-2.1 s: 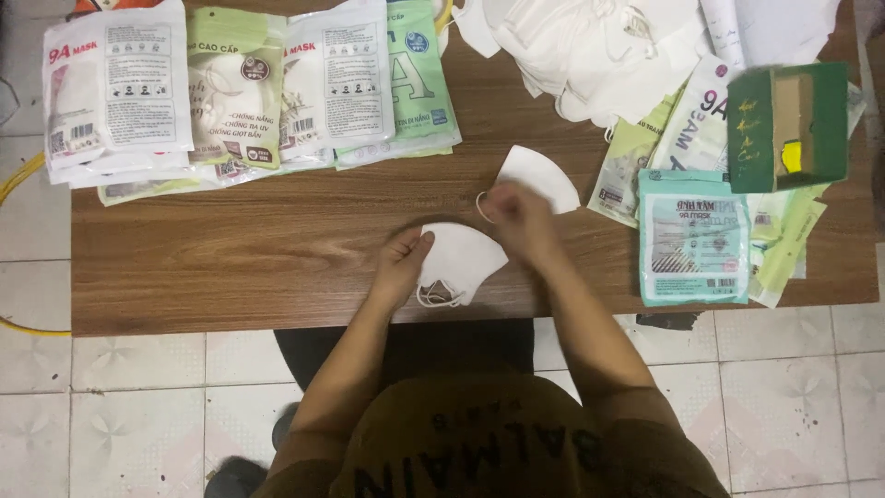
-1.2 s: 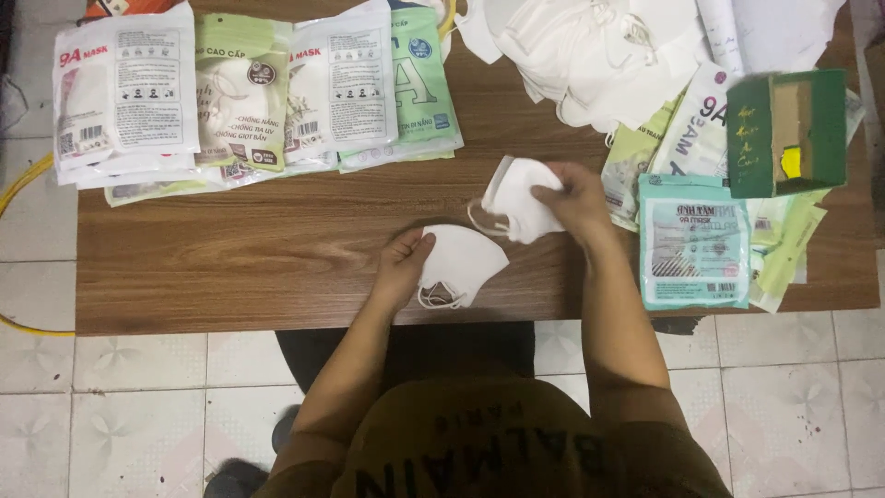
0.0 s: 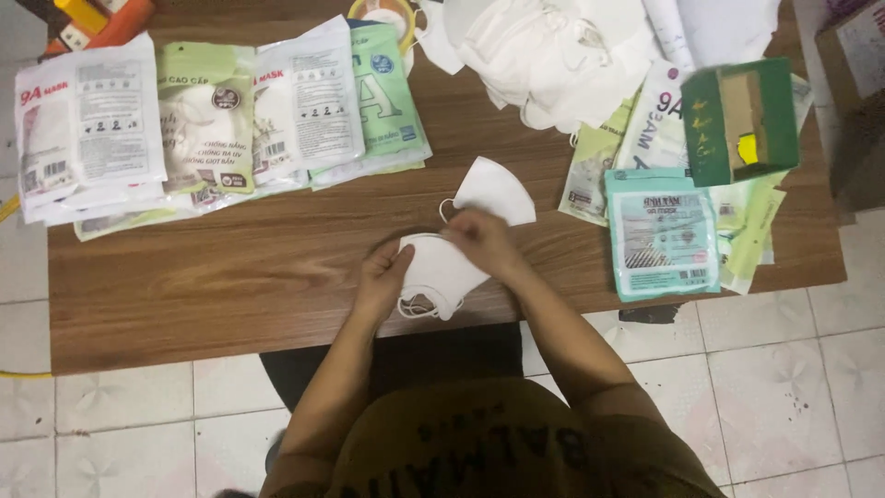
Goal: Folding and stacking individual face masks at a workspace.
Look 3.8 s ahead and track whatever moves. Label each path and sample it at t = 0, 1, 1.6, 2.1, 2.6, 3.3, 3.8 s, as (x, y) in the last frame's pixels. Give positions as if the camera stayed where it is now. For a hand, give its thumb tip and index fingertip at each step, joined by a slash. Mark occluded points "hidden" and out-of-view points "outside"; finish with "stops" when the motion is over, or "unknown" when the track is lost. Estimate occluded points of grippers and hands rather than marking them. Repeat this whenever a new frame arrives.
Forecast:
stack of folded white masks: (440, 274) (435, 273) (438, 266) (444, 263) (447, 249) stops
folded white mask: (495, 192) (448, 255) (441, 263) hidden hidden hidden hidden
bunch of white masks: hidden hidden hidden (524, 16) outside (508, 143) (499, 155)
left hand: (407, 251)/(414, 243) (399, 243)/(408, 236) (406, 244)/(413, 238) (411, 242)/(419, 236) (416, 229)/(427, 223) stops
right hand: (446, 238)/(449, 229) (457, 240)/(456, 216) (449, 239)/(448, 214) (526, 92)/(499, 34) (485, 9)/outside (538, 141)/(541, 122) (490, 60)/(487, 47)

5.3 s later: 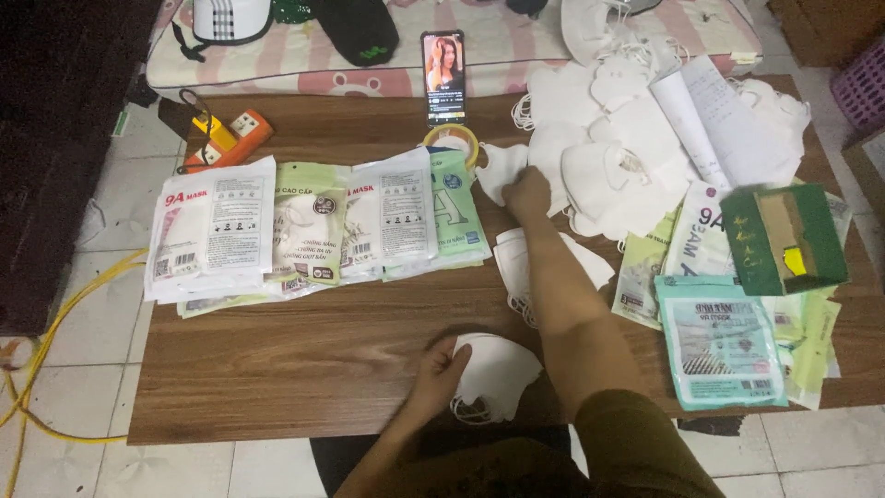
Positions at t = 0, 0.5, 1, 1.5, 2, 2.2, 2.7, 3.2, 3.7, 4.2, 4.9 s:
stack of folded white masks: (494, 373) (486, 366) (472, 374) (473, 368) (468, 386) (468, 385) (471, 393) (478, 379) (478, 379) (479, 379) (468, 384)
folded white mask: (502, 170) (508, 249) (474, 358) (534, 383) (470, 382) (474, 382) (474, 387) hidden hidden hidden hidden
folded white mask: hidden hidden hidden hidden hidden hidden hidden hidden (552, 283) (538, 316) (476, 378)
left hand: (466, 348)/(475, 342) (455, 344)/(461, 338) (436, 348)/(447, 341) (433, 350)/(445, 342) (441, 358)/(454, 350) (441, 358)/(451, 351) (442, 358)/(455, 353) (444, 356)/(450, 346) (442, 357)/(449, 346) (443, 358)/(449, 347) (433, 354)/(447, 349)
right hand: (513, 188)/(522, 177) (543, 254)/(546, 222) (495, 349)/(501, 335) (536, 362)/(532, 346) (458, 360)/(455, 341) (474, 354)/(474, 346) (464, 356)/(464, 350) (541, 274)/(559, 256) (549, 278)/(562, 256) (535, 308)/(544, 281) (465, 365)/(469, 348)

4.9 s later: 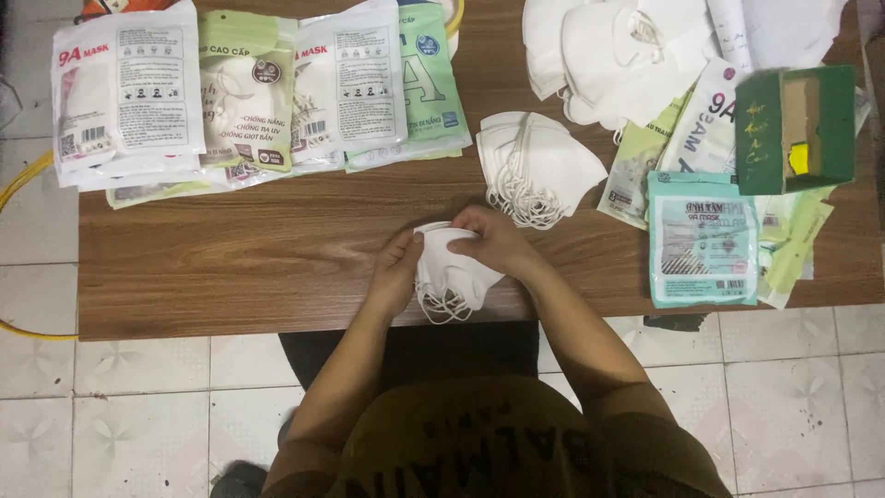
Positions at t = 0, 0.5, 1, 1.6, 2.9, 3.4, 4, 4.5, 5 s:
folded white mask: hidden hidden hidden hidden (543, 165) (544, 169) (545, 172) (474, 267) (464, 267)
left hand: (415, 239)/(430, 233) (430, 246)/(434, 223) (436, 253)/(443, 243) (433, 250)/(440, 240) (423, 244)/(430, 239) stops
right hand: (449, 249)/(454, 232) (546, 154)/(555, 143) (554, 170)/(577, 143) (564, 160)/(570, 144) (539, 171)/(566, 138) (538, 174)/(565, 140) (548, 161)/(567, 146) (466, 248)/(468, 239) (455, 253)/(459, 242)

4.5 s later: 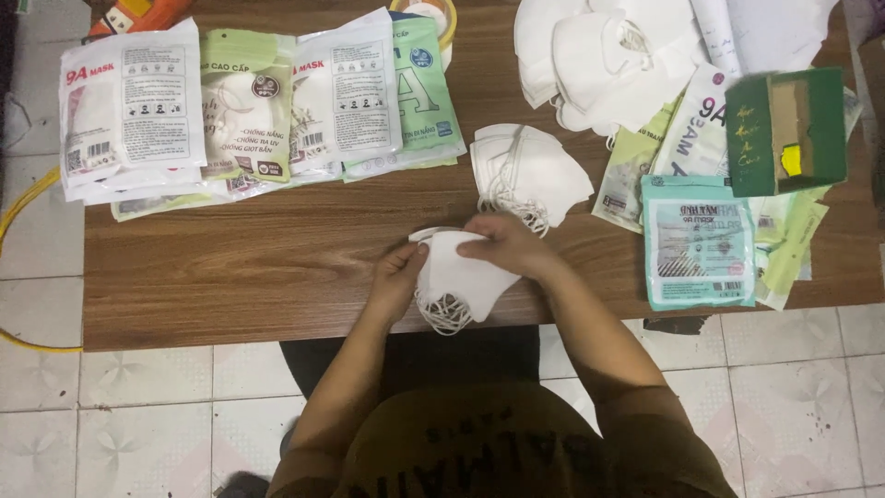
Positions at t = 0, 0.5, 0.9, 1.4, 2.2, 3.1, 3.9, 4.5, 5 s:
folded white mask: hidden hidden hidden (540, 172) (540, 172) (497, 251) (456, 277) hidden hidden
right hand: (462, 254)/(464, 245) (452, 259)/(456, 249) (447, 259)/(451, 246) (546, 173)/(567, 139) (546, 174)/(569, 150) (495, 226)/(504, 209) (452, 254)/(454, 246) (535, 169)/(553, 143) (542, 175)/(557, 149)

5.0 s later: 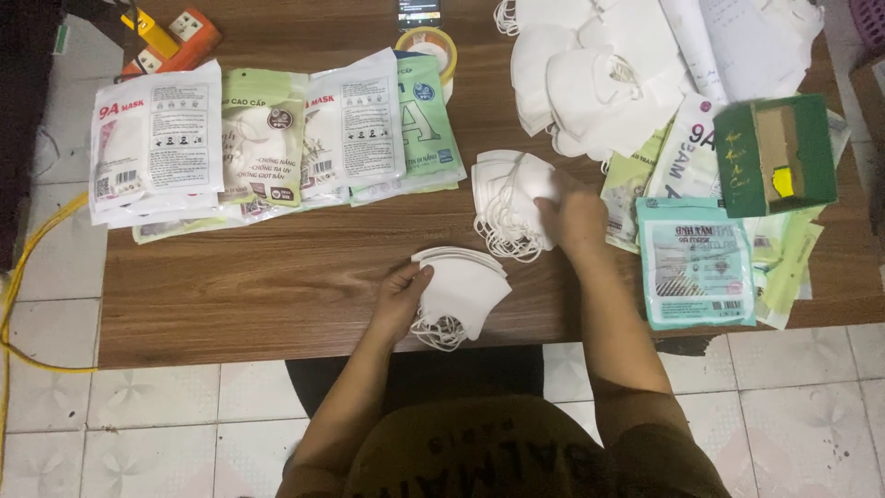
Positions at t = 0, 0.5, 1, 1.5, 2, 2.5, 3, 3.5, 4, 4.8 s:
folded white mask: (535, 196) (535, 195) (500, 258) (456, 296) hidden hidden hidden hidden hidden hidden
folded white mask: hidden hidden hidden hidden hidden (536, 198) (534, 197) (529, 198) (464, 295) hidden
right hand: (542, 202)/(556, 177) (537, 199)/(555, 175) (511, 232)/(519, 219) (454, 272)/(461, 264) (528, 205)/(529, 201) (534, 202)/(560, 171) (535, 202)/(562, 173) (540, 195)/(549, 185) (460, 284)/(467, 269) (535, 200)/(542, 186)

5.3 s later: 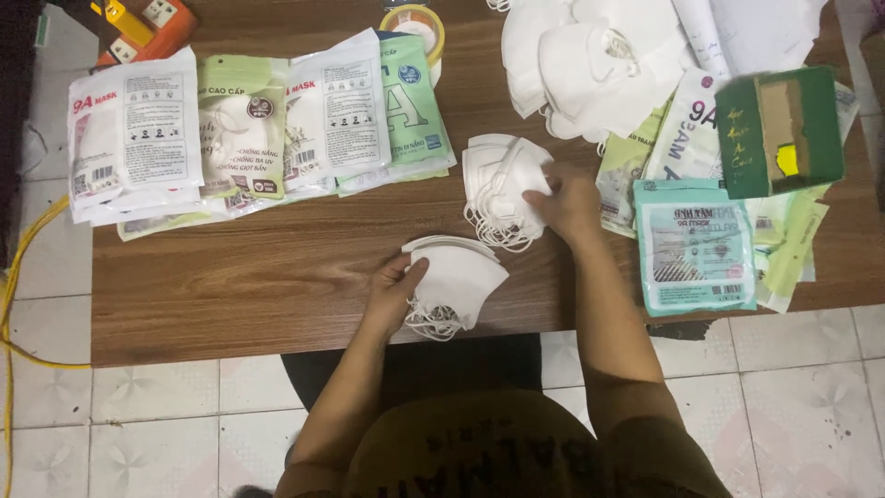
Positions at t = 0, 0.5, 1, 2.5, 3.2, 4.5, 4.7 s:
stack of folded white masks: (454, 279) (428, 270) (418, 272) (435, 275) (434, 273) (426, 279) (427, 279)
folded white mask: (526, 184) (503, 243) (456, 285) hidden hidden hidden hidden
folded white mask: hidden hidden hidden (526, 184) (526, 184) (441, 281) (436, 280)
left hand: (419, 266)/(421, 259) (407, 251)/(405, 241) (396, 256)/(405, 247) (400, 261)/(403, 250) (400, 261)/(402, 249) (413, 264)/(416, 252) (399, 262)/(402, 250)
right hand: (528, 191)/(545, 170) (505, 246)/(508, 213) (451, 254)/(455, 248) (519, 191)/(549, 153) (529, 182)/(548, 165) (436, 261)/(441, 254) (447, 263)/(452, 255)

